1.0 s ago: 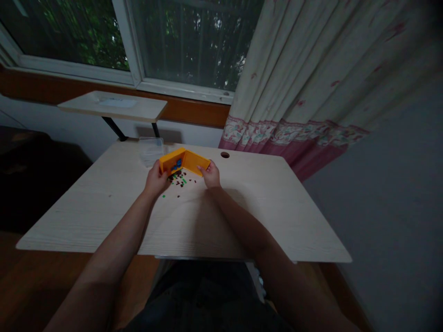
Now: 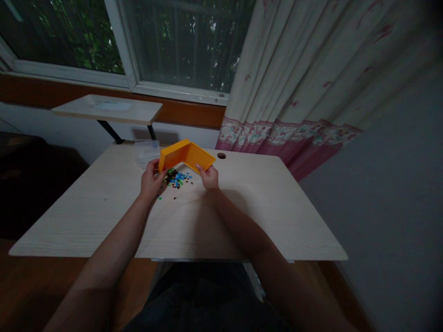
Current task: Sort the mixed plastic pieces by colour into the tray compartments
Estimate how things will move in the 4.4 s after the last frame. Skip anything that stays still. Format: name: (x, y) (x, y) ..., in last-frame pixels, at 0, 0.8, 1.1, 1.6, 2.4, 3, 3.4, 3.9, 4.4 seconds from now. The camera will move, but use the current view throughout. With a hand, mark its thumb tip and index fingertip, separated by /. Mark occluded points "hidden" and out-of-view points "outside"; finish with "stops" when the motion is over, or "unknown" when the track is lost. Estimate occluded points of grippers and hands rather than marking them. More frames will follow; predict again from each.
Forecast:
orange hinged plastic tray: (187, 154) (203, 138) (191, 146) (188, 148) (184, 152) stops
left hand: (167, 171)/(161, 160) (146, 162)/(146, 156) (146, 162)/(146, 156) (160, 167)/(163, 170) (218, 213)/(217, 191) (219, 219)/(217, 199) stops
right hand: (197, 166)/(198, 164) (216, 135)/(216, 129) (198, 148)/(199, 142) unknown

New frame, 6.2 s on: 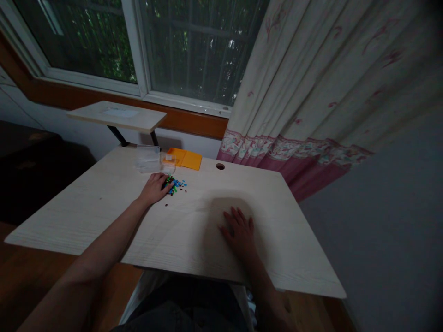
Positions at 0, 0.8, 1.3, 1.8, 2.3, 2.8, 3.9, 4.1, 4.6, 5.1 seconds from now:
pile of small coloured plastic pieces: (172, 185) (174, 186) (176, 187) (184, 192) (201, 203) (197, 203) (203, 206) stops
left hand: (173, 185)/(170, 178) (176, 189)/(176, 180) (179, 193)/(181, 181) (190, 199)/(193, 187) (206, 209)/(211, 203) (190, 205)/(197, 194) (208, 219)/(214, 198) (210, 216)/(213, 203) stops

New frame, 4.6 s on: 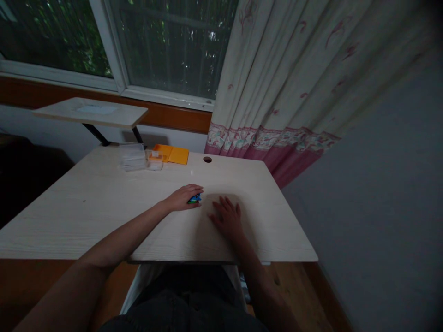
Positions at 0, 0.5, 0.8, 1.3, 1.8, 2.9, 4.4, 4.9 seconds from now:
orange hinged plastic tray: (170, 154) (170, 154) (170, 154) (170, 154) (170, 154) (219, 171) (230, 175) (229, 174)
left hand: (200, 206)/(204, 193) (197, 206)/(203, 193) (192, 202)/(196, 189) (182, 189)/(184, 177) (160, 175)/(159, 166) (160, 177)/(161, 170) (152, 173)/(153, 165) (134, 165)/(137, 160)
right hand: (212, 215)/(214, 203) (212, 215)/(214, 204) (212, 215)/(214, 204) (212, 214)/(214, 203) (194, 177)/(193, 168) (236, 177)/(235, 176) (238, 192)/(236, 187) (239, 191)/(236, 187)

